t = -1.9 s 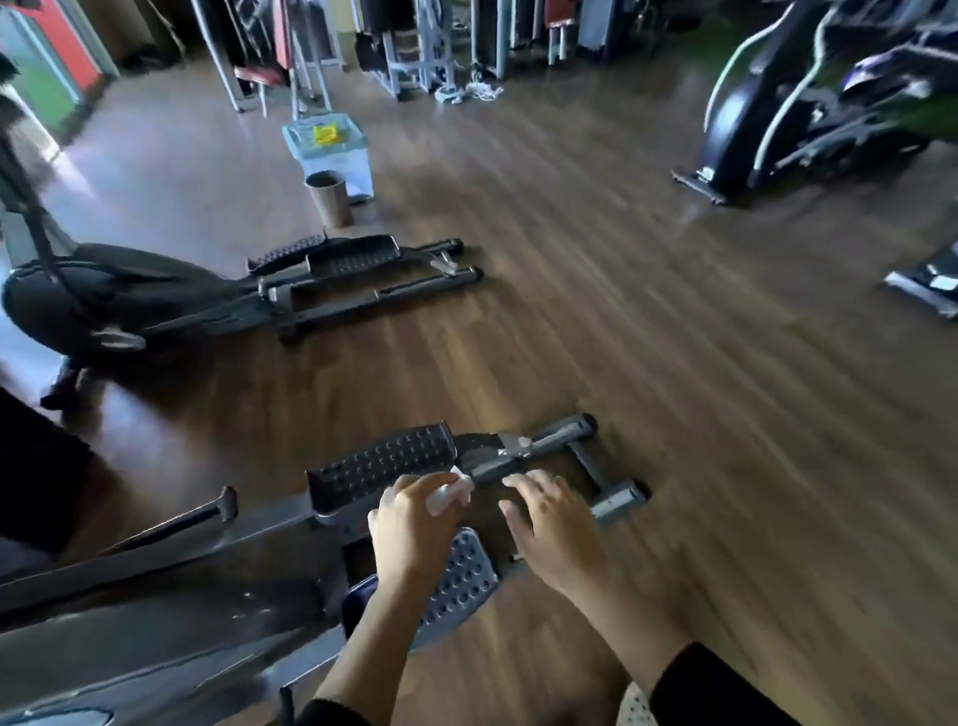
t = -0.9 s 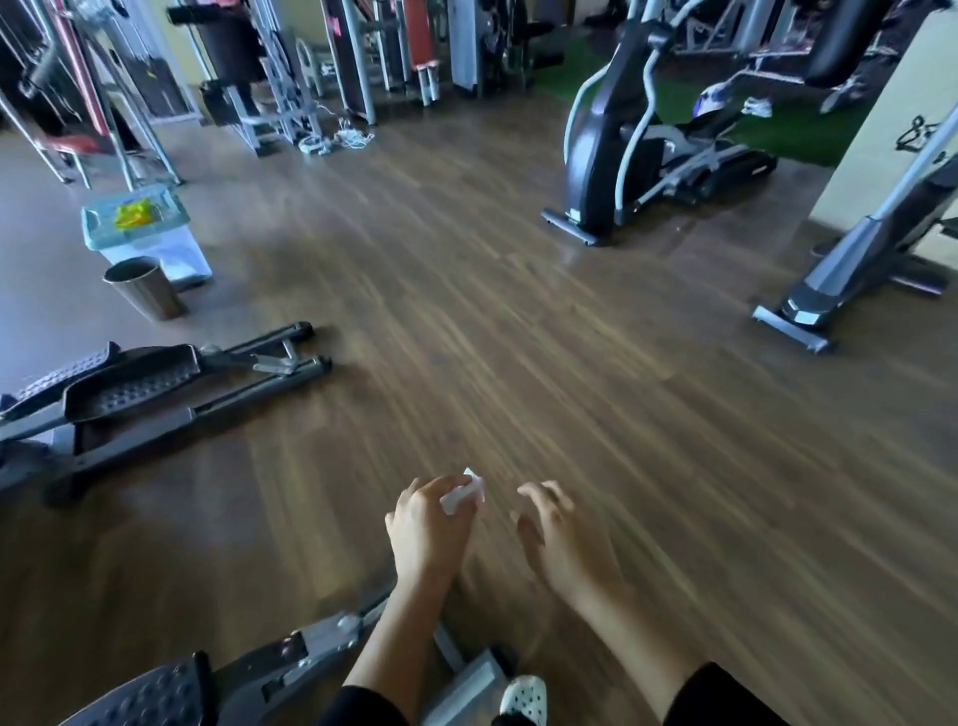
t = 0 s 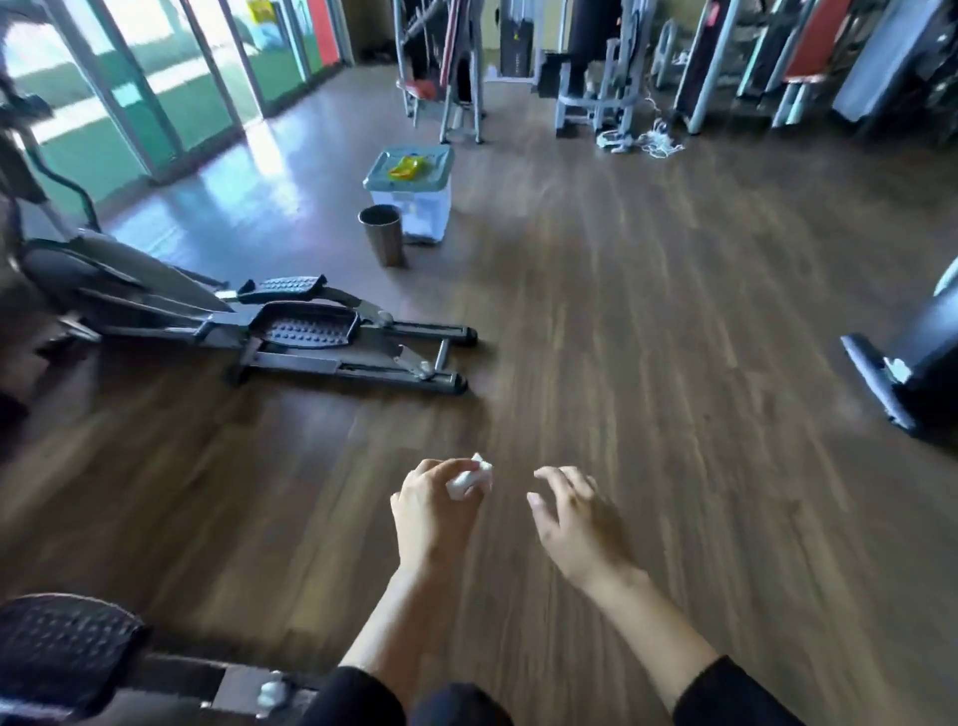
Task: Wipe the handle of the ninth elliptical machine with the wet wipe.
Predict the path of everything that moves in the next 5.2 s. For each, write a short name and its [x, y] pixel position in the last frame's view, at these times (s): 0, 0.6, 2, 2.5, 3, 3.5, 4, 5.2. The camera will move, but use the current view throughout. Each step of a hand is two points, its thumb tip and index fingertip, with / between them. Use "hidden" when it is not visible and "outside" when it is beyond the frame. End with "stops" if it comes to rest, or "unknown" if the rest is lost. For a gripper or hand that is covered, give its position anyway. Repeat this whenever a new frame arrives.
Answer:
white wet wipe: [472, 477] [262, 326] outside outside outside outside outside outside
left hand: [487, 476]/[487, 469] [275, 324]/[269, 319] outside outside outside outside outside outside
right hand: [531, 495]/[536, 493] [300, 320]/[300, 312] outside outside outside outside outside outside

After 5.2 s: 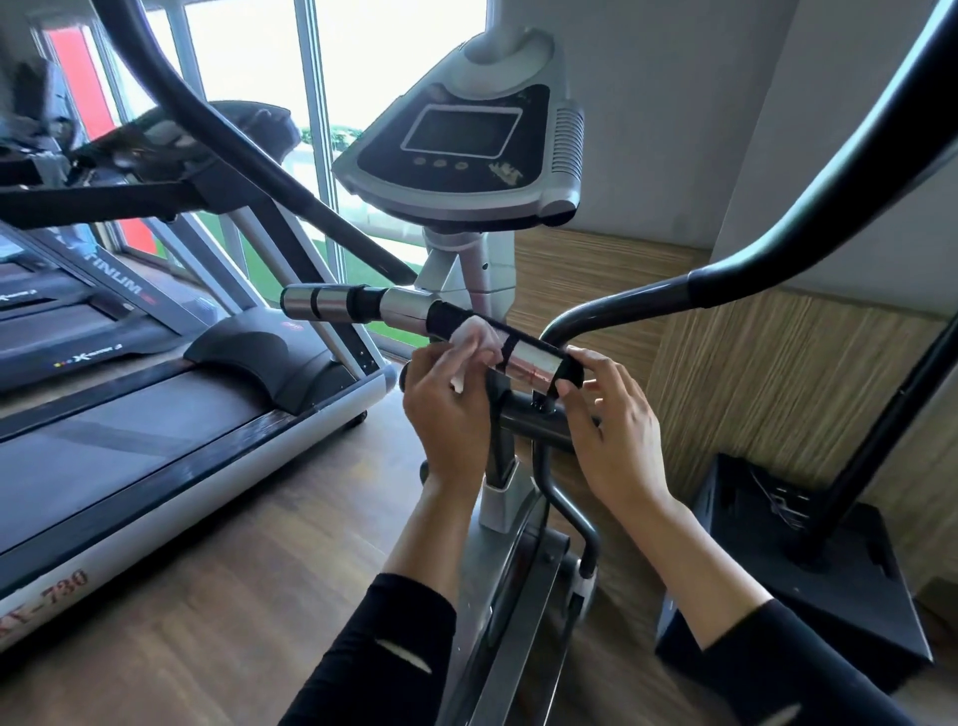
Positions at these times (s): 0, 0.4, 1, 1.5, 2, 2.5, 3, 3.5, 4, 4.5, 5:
white wet wipe: [474, 344] [465, 350] [520, 335] [540, 356] [542, 354] [527, 372] [528, 396] [503, 375] [480, 344] [537, 347] [530, 340]
left hand: [489, 348]/[475, 329] [482, 352]/[469, 346] [525, 334]/[527, 320] [534, 340]/[550, 326] [535, 365]/[548, 344] [534, 381]/[527, 366] [526, 394]/[519, 379] [512, 367]/[488, 348] [494, 343]/[475, 332] [530, 352]/[544, 330] [528, 345]/[536, 328]
right hand: [566, 385]/[571, 353] [565, 389]/[571, 351] [566, 391]/[574, 354] [563, 393]/[577, 353] [575, 395]/[581, 351] [577, 392]/[572, 347] [579, 390]/[570, 346] [576, 391]/[570, 346] [574, 391]/[570, 346] [572, 395]/[572, 350] [580, 399]/[578, 354]

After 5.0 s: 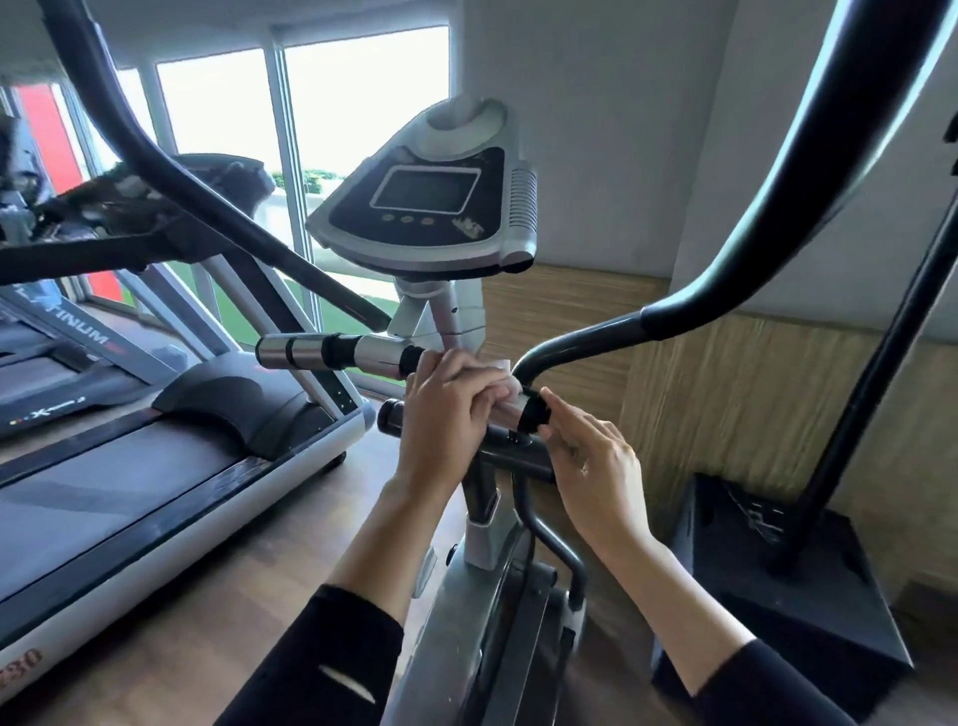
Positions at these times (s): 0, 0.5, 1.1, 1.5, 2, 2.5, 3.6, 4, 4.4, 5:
white wet wipe: [498, 380] [603, 531] hidden hidden hidden hidden hidden hidden hidden hidden
left hand: [496, 385]/[503, 368] [603, 536]/[605, 522] unknown
right hand: [548, 434]/[544, 391] [690, 588]/[683, 559] unknown

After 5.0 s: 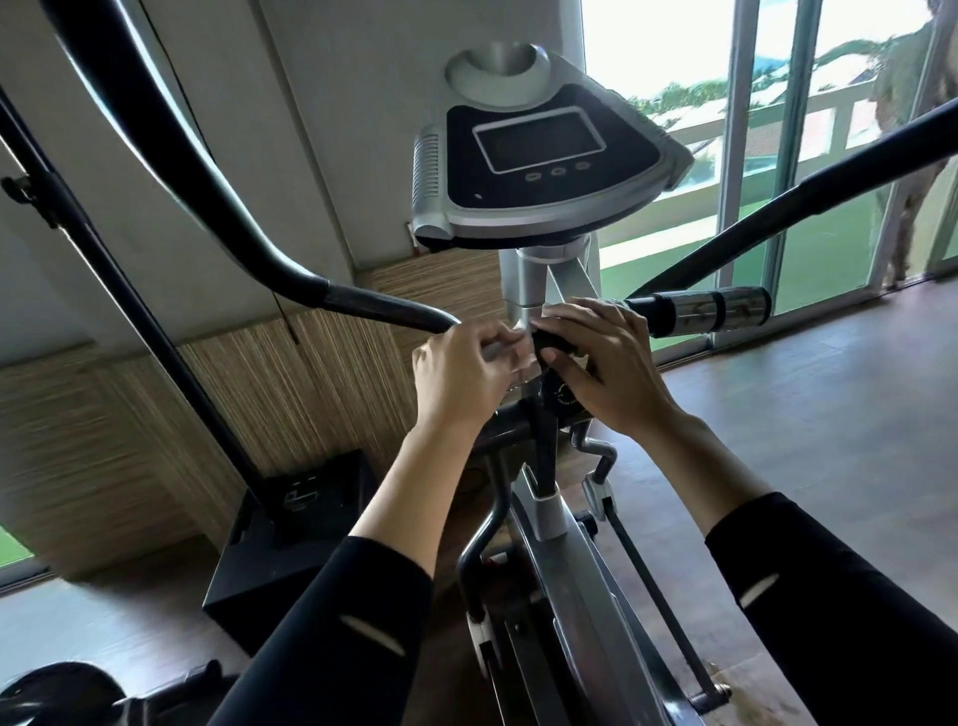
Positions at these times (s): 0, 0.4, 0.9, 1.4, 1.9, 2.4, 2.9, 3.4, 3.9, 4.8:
white wet wipe: [509, 346] [512, 354] [494, 369] [524, 363] [522, 366] [465, 370] [450, 388] [451, 392] [456, 394] [483, 372]
left hand: [537, 338]/[526, 339] [530, 364]/[515, 350] [509, 385]/[493, 367] [529, 380]/[515, 365] [529, 379]/[516, 366] [484, 372]/[473, 351] [467, 400]/[453, 371] [468, 406]/[453, 377] [472, 409]/[451, 380] [501, 390]/[488, 360]
right hand: [549, 345]/[538, 320] [556, 347]/[539, 319] [557, 348]/[547, 310] [553, 350]/[548, 312] [555, 350]/[548, 313] [553, 347]/[548, 312] [532, 360]/[522, 323] [521, 366]/[512, 330] [520, 369]/[515, 329] [531, 364]/[524, 320]

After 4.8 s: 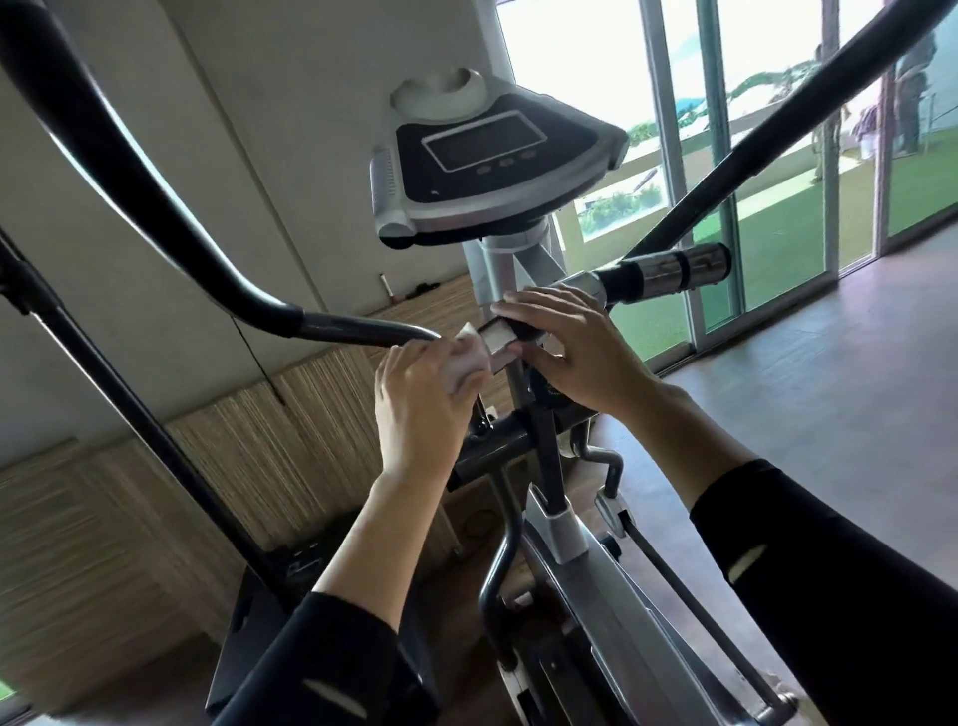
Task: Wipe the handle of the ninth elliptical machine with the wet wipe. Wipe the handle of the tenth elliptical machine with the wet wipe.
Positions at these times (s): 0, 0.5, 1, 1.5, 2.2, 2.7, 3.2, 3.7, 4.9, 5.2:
white wet wipe: [465, 358] [494, 338] [497, 341] [459, 347] [459, 363] [482, 337] [429, 376] [465, 510] hidden hidden
left hand: [486, 373]/[468, 346] [509, 355]/[491, 329] [509, 360]/[489, 335] [488, 340]/[478, 331] [472, 388]/[457, 359] [504, 333]/[484, 316] [445, 401]/[439, 376] [476, 513]/[470, 498] unknown
right hand: [511, 343]/[498, 303] [547, 329]/[531, 292] [546, 329]/[530, 295] [541, 321]/[529, 296] [510, 333]/[504, 308] [522, 333]/[510, 308] [526, 371]/[522, 326] [532, 526]/[544, 483] unknown

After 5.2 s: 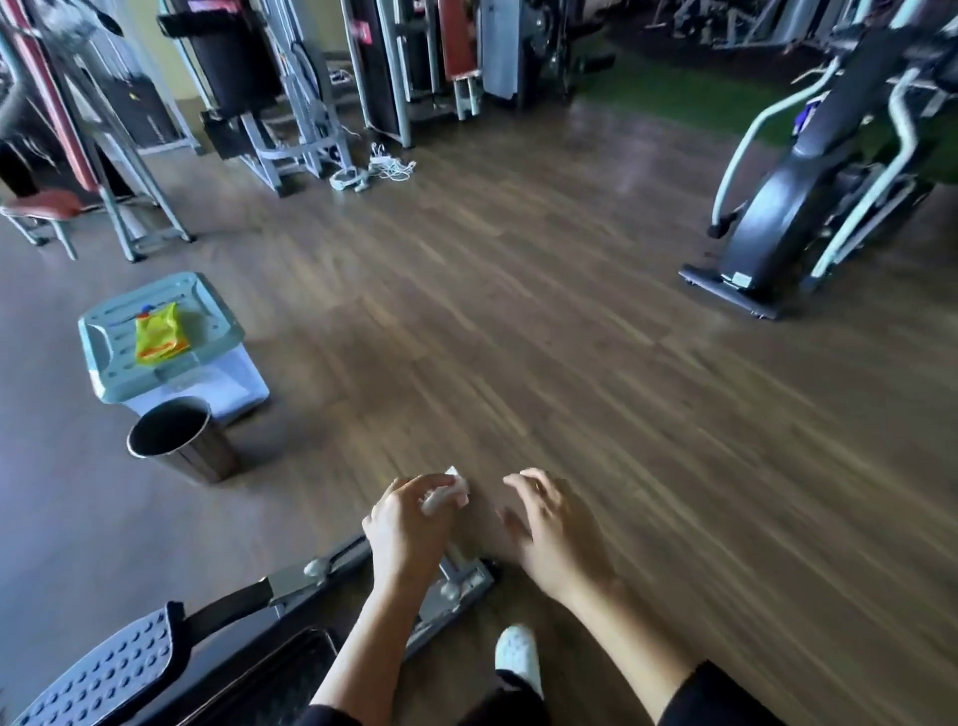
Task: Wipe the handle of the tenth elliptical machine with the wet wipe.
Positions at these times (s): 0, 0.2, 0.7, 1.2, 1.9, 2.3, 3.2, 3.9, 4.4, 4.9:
white wet wipe: [446, 489] [482, 389] [472, 251] [360, 210] [68, 296] outside outside hidden hidden hidden
left hand: [463, 488]/[464, 486] [498, 392]/[499, 382] [483, 252]/[483, 247] [365, 201]/[364, 209] [75, 288]/[66, 291] outside outside unknown
right hand: [500, 509]/[504, 495] [528, 406]/[531, 399] [501, 253]/[502, 254] [380, 212]/[377, 217] [93, 287]/[78, 292] outside outside unknown

